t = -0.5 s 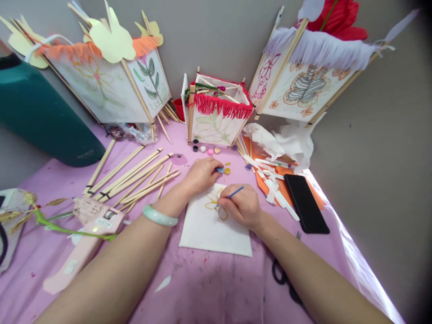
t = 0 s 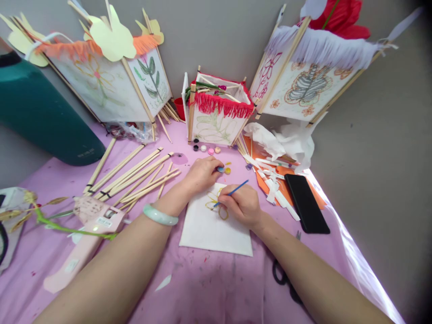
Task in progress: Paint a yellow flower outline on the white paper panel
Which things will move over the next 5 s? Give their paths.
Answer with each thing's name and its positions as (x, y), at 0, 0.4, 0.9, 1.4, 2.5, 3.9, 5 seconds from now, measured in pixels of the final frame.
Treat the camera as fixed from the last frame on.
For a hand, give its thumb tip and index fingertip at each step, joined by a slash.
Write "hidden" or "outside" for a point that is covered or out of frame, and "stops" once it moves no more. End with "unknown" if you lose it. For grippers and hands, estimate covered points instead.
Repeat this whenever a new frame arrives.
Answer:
blue paintbrush: (230, 193) (231, 192) (232, 188) (234, 184) (267, 168) (255, 168) (252, 168)
right hand: (220, 197)/(220, 203) (221, 195)/(220, 204) (221, 190)/(221, 203) (223, 186)/(223, 196) (267, 165)/(254, 169) (251, 167)/(244, 173) (248, 166)/(241, 172)

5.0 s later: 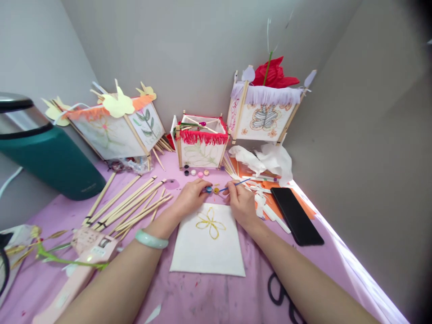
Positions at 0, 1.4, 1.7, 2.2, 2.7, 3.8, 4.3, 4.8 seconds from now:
right hand: (229, 184)/(225, 190) (241, 181)/(234, 187) (234, 186)/(229, 190) (224, 190)/(221, 192) (228, 187)/(223, 190) (235, 185)/(228, 188) (234, 186)/(227, 190) (221, 183)/(217, 195)

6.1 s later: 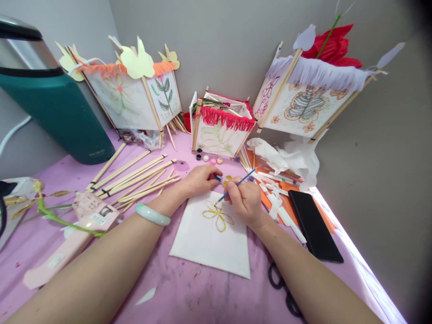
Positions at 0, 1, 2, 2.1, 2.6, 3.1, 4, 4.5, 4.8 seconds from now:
right hand: (229, 185)/(227, 199) (227, 186)/(224, 197) (224, 187)/(219, 197) (224, 187)/(219, 197) (222, 188)/(217, 196) (222, 190)/(217, 198) (225, 191)/(224, 206) stops

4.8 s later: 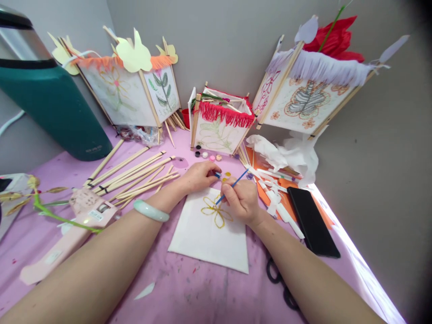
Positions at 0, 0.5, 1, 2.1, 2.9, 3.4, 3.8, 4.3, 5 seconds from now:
blue paintbrush: (232, 187) (233, 187) (233, 187) (262, 166) (245, 168) (244, 169) (235, 184) (232, 184) (229, 182)
right hand: (226, 188)/(224, 201) (227, 187)/(227, 202) (228, 187)/(229, 202) (257, 163)/(250, 172) (239, 166)/(236, 176) (241, 160)/(241, 176) (227, 173)/(232, 187) (225, 175)/(230, 188) (223, 177)/(229, 191)

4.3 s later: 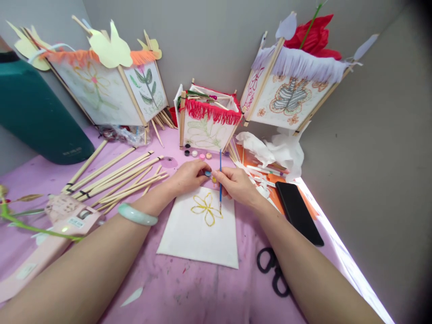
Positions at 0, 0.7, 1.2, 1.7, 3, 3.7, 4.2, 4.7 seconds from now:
blue paintbrush: (220, 182) (217, 180) (217, 180) (217, 179) (229, 170) (222, 181) (220, 184) (219, 187)
right hand: (213, 173)/(218, 186) (211, 176)/(218, 189) (210, 177)/(216, 190) (210, 177)/(214, 190) (224, 167)/(220, 181) (217, 180)/(216, 194) (215, 182)/(217, 197) (214, 184)/(218, 198)

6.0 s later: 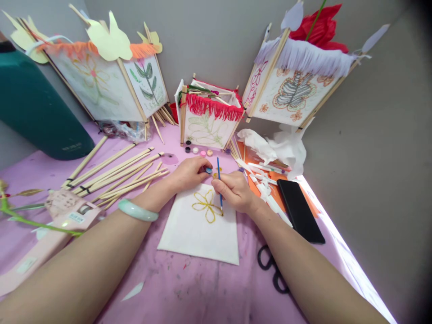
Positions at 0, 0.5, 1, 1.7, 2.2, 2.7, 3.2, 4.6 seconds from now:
blue paintbrush: (220, 185) (221, 184) (221, 182) (220, 182) (220, 181) (255, 153) (265, 163) (250, 216)
right hand: (215, 182)/(220, 195) (216, 182)/(222, 194) (216, 180)/(219, 193) (215, 181)/(214, 192) (216, 179)/(214, 191) (260, 146)/(247, 154) (266, 158)/(255, 163) (232, 218)/(231, 203)

